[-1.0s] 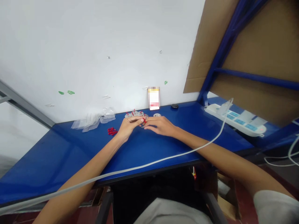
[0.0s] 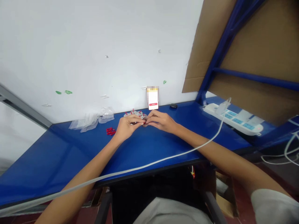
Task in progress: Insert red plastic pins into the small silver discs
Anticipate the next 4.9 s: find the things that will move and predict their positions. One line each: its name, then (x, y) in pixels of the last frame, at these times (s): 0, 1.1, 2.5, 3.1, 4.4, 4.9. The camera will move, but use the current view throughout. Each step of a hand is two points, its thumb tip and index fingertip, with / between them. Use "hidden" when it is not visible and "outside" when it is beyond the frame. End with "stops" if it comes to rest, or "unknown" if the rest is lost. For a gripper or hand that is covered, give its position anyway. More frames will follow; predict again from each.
small silver disc: (145, 123) (144, 125) (145, 128) (145, 130) (132, 122) (132, 122)
left hand: (145, 123)/(146, 121) (146, 125)/(145, 126) (143, 122)/(144, 120) (146, 128)/(145, 130) (111, 130)/(112, 128) (108, 129)/(109, 129)
right hand: (148, 124)/(146, 125) (147, 127)/(144, 127) (149, 125)/(147, 125) (147, 127)/(146, 127) (156, 118)/(154, 119) (156, 110)/(154, 111)

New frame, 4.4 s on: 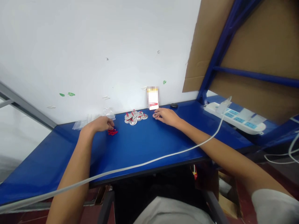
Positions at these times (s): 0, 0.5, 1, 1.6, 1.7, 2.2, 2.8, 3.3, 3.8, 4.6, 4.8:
small silver disc: (156, 116) (156, 110) (155, 112) (148, 116) (146, 117) (145, 122) (144, 123) (144, 124) (146, 122) (146, 128) (142, 127)
red plastic pin: hidden hidden hidden (114, 125) (115, 121) (142, 123) (142, 123) (143, 124) (148, 122) (147, 125) (142, 125)
left hand: (112, 130)/(113, 129) (110, 129)/(110, 130) (111, 130)/(111, 130) (111, 127)/(113, 127) (113, 123)/(115, 123) (142, 123)/(143, 121) (142, 124)/(143, 123) (144, 124)/(143, 124) (143, 120)/(143, 119) (147, 127)/(146, 128) (143, 124)/(142, 126)
right hand: (156, 118)/(154, 118) (156, 110)/(154, 111) (155, 112)/(154, 113) (150, 117)/(147, 116) (150, 118)/(147, 118) (148, 123)/(144, 121) (146, 125)/(142, 122) (145, 125)/(144, 123) (150, 119)/(147, 120) (148, 122)/(147, 125) (148, 121)/(147, 121)

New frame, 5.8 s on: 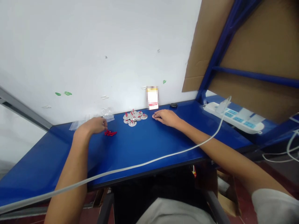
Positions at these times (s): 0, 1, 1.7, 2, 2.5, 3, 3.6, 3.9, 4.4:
small silver disc: (155, 116) (147, 114) (145, 120) (145, 120) (145, 120) (146, 122) (143, 122) (144, 123) (147, 129)
red plastic pin: (107, 129) (130, 115) (142, 119) (143, 118) (144, 121) (146, 122) (144, 123) (144, 123) (147, 126)
left hand: (107, 130)/(107, 130) (131, 117)/(131, 114) (144, 121)/(143, 119) (143, 120)/(143, 118) (143, 121)/(145, 121) (144, 122)/(146, 123) (145, 123)/(143, 123) (145, 124)/(143, 125) (148, 127)/(147, 126)
right hand: (156, 118)/(154, 120) (151, 114)/(149, 115) (146, 123)/(144, 121) (146, 124)/(144, 119) (146, 124)/(145, 120) (145, 126)/(144, 118) (145, 125)/(145, 123) (147, 123)/(145, 124) (148, 126)/(148, 126)

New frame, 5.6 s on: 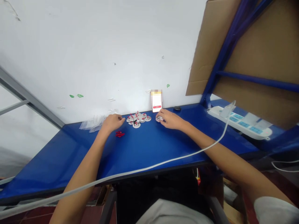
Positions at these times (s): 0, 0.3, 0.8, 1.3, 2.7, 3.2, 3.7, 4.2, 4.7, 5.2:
small silver disc: (159, 119) (158, 119) (158, 119) (155, 115) (148, 122) (148, 123) (146, 122) (147, 123) (147, 124) (146, 125)
red plastic pin: hidden hidden (120, 129) (130, 117) (145, 123) (147, 123) (146, 122) (147, 124) stops
left hand: (125, 120)/(123, 122) (119, 133)/(120, 130) (119, 130)/(120, 130) (129, 121)/(129, 121) (146, 124)/(146, 124) (147, 124)/(147, 125) (148, 124)/(146, 125) (149, 125)/(147, 126) (149, 125)/(147, 128) (150, 126)/(147, 129)
right hand: (160, 121)/(156, 120) (161, 123)/(160, 123) (160, 121)/(159, 122) (156, 117)/(154, 117) (151, 125)/(146, 123) (150, 126)/(146, 124) (148, 125)/(148, 121) (149, 125)/(147, 124) (150, 125)/(147, 125) (150, 126)/(149, 126)

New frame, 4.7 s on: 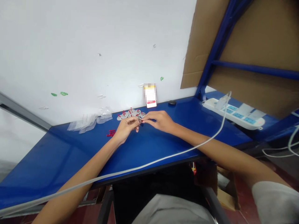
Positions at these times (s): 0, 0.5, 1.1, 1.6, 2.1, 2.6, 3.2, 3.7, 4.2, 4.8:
small silver disc: (140, 121) (140, 123) (141, 127) (130, 123) (130, 123) (130, 123) hidden hidden hidden hidden
red plastic pin: (142, 121) (141, 123) (142, 123) (130, 121) (130, 121) (130, 121) hidden hidden hidden hidden
small silver disc: hidden hidden hidden (153, 116) (153, 115) (149, 110) (141, 118) (141, 120) (140, 120) (139, 121)
red plastic pin: hidden hidden hidden hidden (110, 130) (115, 124) (137, 119) (139, 121) stops
left hand: (142, 122)/(140, 125) (144, 123)/(140, 127) (142, 124)/(142, 125) (119, 109)/(120, 109) (110, 130)/(113, 130) (113, 125)/(112, 125) (138, 120)/(137, 118) (139, 122)/(140, 122) (141, 122)/(140, 123) (142, 121)/(141, 123)
right hand: (143, 122)/(140, 122) (144, 123)/(142, 124) (144, 122)/(143, 122) (153, 118)/(153, 117) (155, 117)/(154, 118) (152, 111)/(150, 111) (146, 120)/(143, 119) (144, 121)/(141, 121) (144, 123)/(138, 118) (142, 122)/(139, 120)

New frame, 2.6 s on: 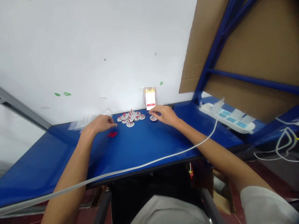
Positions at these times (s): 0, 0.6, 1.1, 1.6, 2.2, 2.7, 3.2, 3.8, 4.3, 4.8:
small silver disc: (149, 112) (142, 119) (142, 121) (140, 121) (139, 122) (141, 124) (140, 123) (143, 127) (128, 118) (124, 118)
red plastic pin: (116, 125) (137, 121) (139, 123) (140, 121) (140, 122) (142, 122) (141, 123) (144, 127) (128, 114) (125, 114)
left hand: (114, 126)/(113, 126) (139, 121)/(138, 119) (140, 123)/(140, 123) (141, 123)/(140, 124) (142, 122)/(141, 125) (144, 125)/(140, 125) (143, 122)/(140, 125) (140, 124)/(141, 123) (131, 117)/(130, 119) (126, 114)/(126, 115)
right hand: (152, 113)/(150, 113) (146, 121)/(143, 121) (145, 122)/(141, 122) (144, 125)/(138, 119) (143, 123)/(139, 121) (144, 122)/(141, 123) (145, 123)/(141, 123) (146, 125)/(146, 126) (149, 121)/(146, 121) (151, 120)/(149, 122)

